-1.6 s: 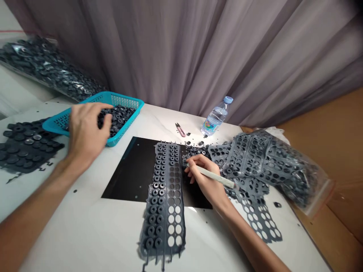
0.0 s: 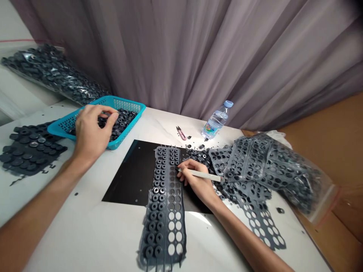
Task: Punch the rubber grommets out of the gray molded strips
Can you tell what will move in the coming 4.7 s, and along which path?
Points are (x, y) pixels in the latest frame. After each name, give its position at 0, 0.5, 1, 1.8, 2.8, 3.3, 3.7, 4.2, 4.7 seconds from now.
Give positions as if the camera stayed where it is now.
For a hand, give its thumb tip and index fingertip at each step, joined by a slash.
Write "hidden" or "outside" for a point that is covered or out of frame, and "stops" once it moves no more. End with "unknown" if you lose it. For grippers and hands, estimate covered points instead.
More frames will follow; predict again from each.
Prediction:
black rubber grommet: hidden hidden hidden hidden hidden hidden (176, 165) (178, 165) (109, 118)
left hand: (117, 114)/(117, 113) (170, 149)/(173, 150) (163, 134)/(164, 135) (172, 162)/(175, 161) (159, 141)/(160, 138) (173, 167)/(173, 162) (174, 166)/(176, 166) (177, 160)/(176, 164) (115, 117)/(113, 114)
right hand: (182, 166)/(180, 169) (185, 163)/(183, 166) (184, 166)/(183, 167) (179, 163)/(179, 166) (185, 161)/(184, 163) (184, 168)/(182, 171) (182, 165)/(180, 167) (180, 167)/(180, 171) (189, 158)/(186, 161)

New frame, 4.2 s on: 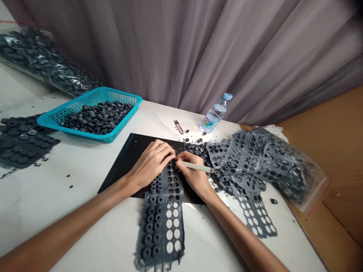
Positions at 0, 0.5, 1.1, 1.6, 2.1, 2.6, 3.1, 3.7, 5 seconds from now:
white pen-shaped punch tool: (195, 166) (203, 165) (192, 160) (193, 161) (191, 164) (195, 162) stops
black rubber grommet: (175, 158) (102, 109) hidden hidden hidden hidden hidden hidden hidden
black rubber grommet: hidden hidden (169, 154) (170, 157) (158, 137) (86, 103) hidden hidden hidden
left hand: (174, 153)/(173, 157) (109, 108)/(107, 106) (165, 154)/(169, 154) (167, 156)/(170, 155) (157, 136)/(159, 139) (87, 104)/(87, 102) (114, 119)/(107, 107) (164, 149)/(166, 142) (171, 155)/(171, 158)
right hand: (178, 160)/(177, 164) (186, 152)/(184, 155) (173, 153)/(172, 155) (174, 155)/(172, 158) (172, 157)/(172, 159) (175, 152)/(175, 155) (175, 152)/(174, 156) (178, 152)/(177, 155) (175, 158)/(175, 161)

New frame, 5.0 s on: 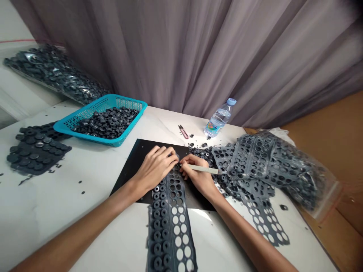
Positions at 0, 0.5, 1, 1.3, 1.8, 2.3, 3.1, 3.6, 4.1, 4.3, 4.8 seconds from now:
white pen-shaped punch tool: (202, 168) (206, 169) (198, 166) (197, 166) (196, 168) (201, 165) (199, 164) (198, 159) stops
black rubber grommet: hidden hidden hidden (173, 158) (154, 133) hidden hidden hidden hidden hidden hidden
left hand: (177, 160)/(178, 162) (99, 109)/(100, 106) (158, 139)/(158, 141) (170, 160)/(171, 159) (153, 132)/(155, 134) (108, 111)/(108, 106) (163, 129)/(164, 130) (116, 111)/(116, 103) (171, 154)/(173, 154) (173, 157)/(174, 156) (173, 153)/(174, 153)
right hand: (182, 163)/(181, 166) (187, 157)/(185, 160) (178, 159)/(178, 162) (178, 159)/(177, 162) (177, 160)/(177, 164) (181, 155)/(181, 159) (181, 158)/(181, 160) (180, 152)/(180, 153) stops

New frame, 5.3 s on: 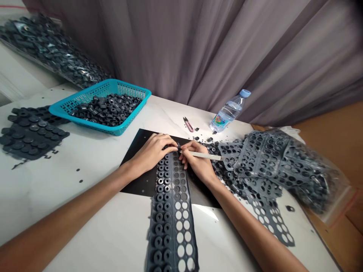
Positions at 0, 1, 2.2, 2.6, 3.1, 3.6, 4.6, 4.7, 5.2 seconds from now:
white pen-shaped punch tool: (202, 155) (212, 158) (212, 161) (201, 160) (199, 161) (194, 162) (199, 152) stops
black rubber grommet: (179, 147) (166, 130) (187, 149) (186, 149) (190, 153) (146, 105) hidden hidden hidden
left hand: (178, 148)/(179, 148) (165, 128)/(169, 129) (184, 146)/(190, 150) (182, 145)/(189, 149) (188, 149)/(195, 153) (144, 104)/(147, 105) (170, 144)/(174, 142) (170, 143)/(173, 141) (171, 145)/(173, 147)
right hand: (183, 148)/(184, 150) (193, 142)/(191, 144) (193, 142)/(190, 146) (186, 147)/(181, 148) (186, 152)/(186, 146) (186, 149)/(185, 144) (180, 146)/(178, 148) stops

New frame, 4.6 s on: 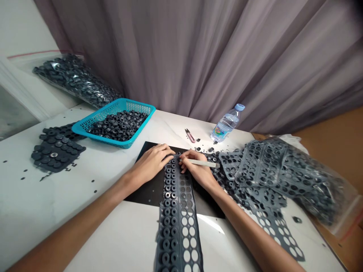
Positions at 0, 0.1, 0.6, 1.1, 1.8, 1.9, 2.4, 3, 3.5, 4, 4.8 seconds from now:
gray molded grommet strip: (179, 209) (178, 207) (178, 208) (177, 196) (174, 167) (176, 163) stops
white pen-shaped punch tool: (200, 162) (200, 162) (198, 163) (212, 162) (211, 207) (209, 203) stops
black rubber grommet: hidden hidden hidden hidden hidden hidden (174, 187) (149, 137) (110, 117) (153, 141) (179, 173)
left hand: (173, 155)/(176, 153) (173, 154)/(176, 152) (174, 156)/(177, 158) (174, 142)/(176, 144) (172, 158)/(175, 153) (171, 156)/(175, 150) (172, 185)/(175, 188) (150, 137)/(149, 137) (111, 120)/(111, 115) (152, 141)/(155, 138) (176, 168)/(182, 171)
right hand: (182, 156)/(181, 158) (182, 157)/(181, 159) (181, 157)/(180, 159) (193, 149)/(191, 151) (184, 190)/(183, 195) (183, 189)/(182, 194) (182, 190)/(181, 193) (183, 188)/(182, 191) (182, 187)/(180, 191) stops

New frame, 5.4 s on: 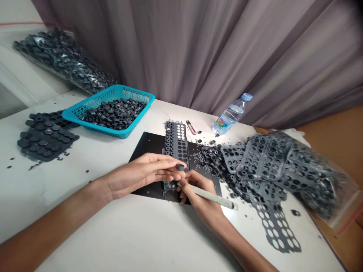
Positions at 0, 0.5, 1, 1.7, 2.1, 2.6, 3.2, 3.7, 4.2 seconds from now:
white pen-shaped punch tool: (208, 195) (207, 195) (207, 195) (206, 195) (203, 194) (203, 196) (200, 198) (216, 191) (213, 194)
black rubber grommet: hidden hidden hidden hidden (166, 181) (166, 181) (164, 157) (174, 170) (177, 171)
left hand: (177, 162)/(185, 165) (177, 162)/(187, 165) (178, 162)/(188, 165) (130, 117)/(134, 111) (162, 180)/(165, 181) (165, 183)/(169, 183) (167, 158)/(164, 159) (176, 167)/(180, 166) (177, 165)/(183, 171)
right hand: (181, 178)/(180, 184) (180, 178)/(180, 185) (180, 178)/(181, 187) (178, 181)/(177, 186) (176, 181)/(175, 187) (175, 182)/(175, 188) (175, 184)/(174, 191) (190, 170)/(187, 175) (186, 174)/(184, 181)

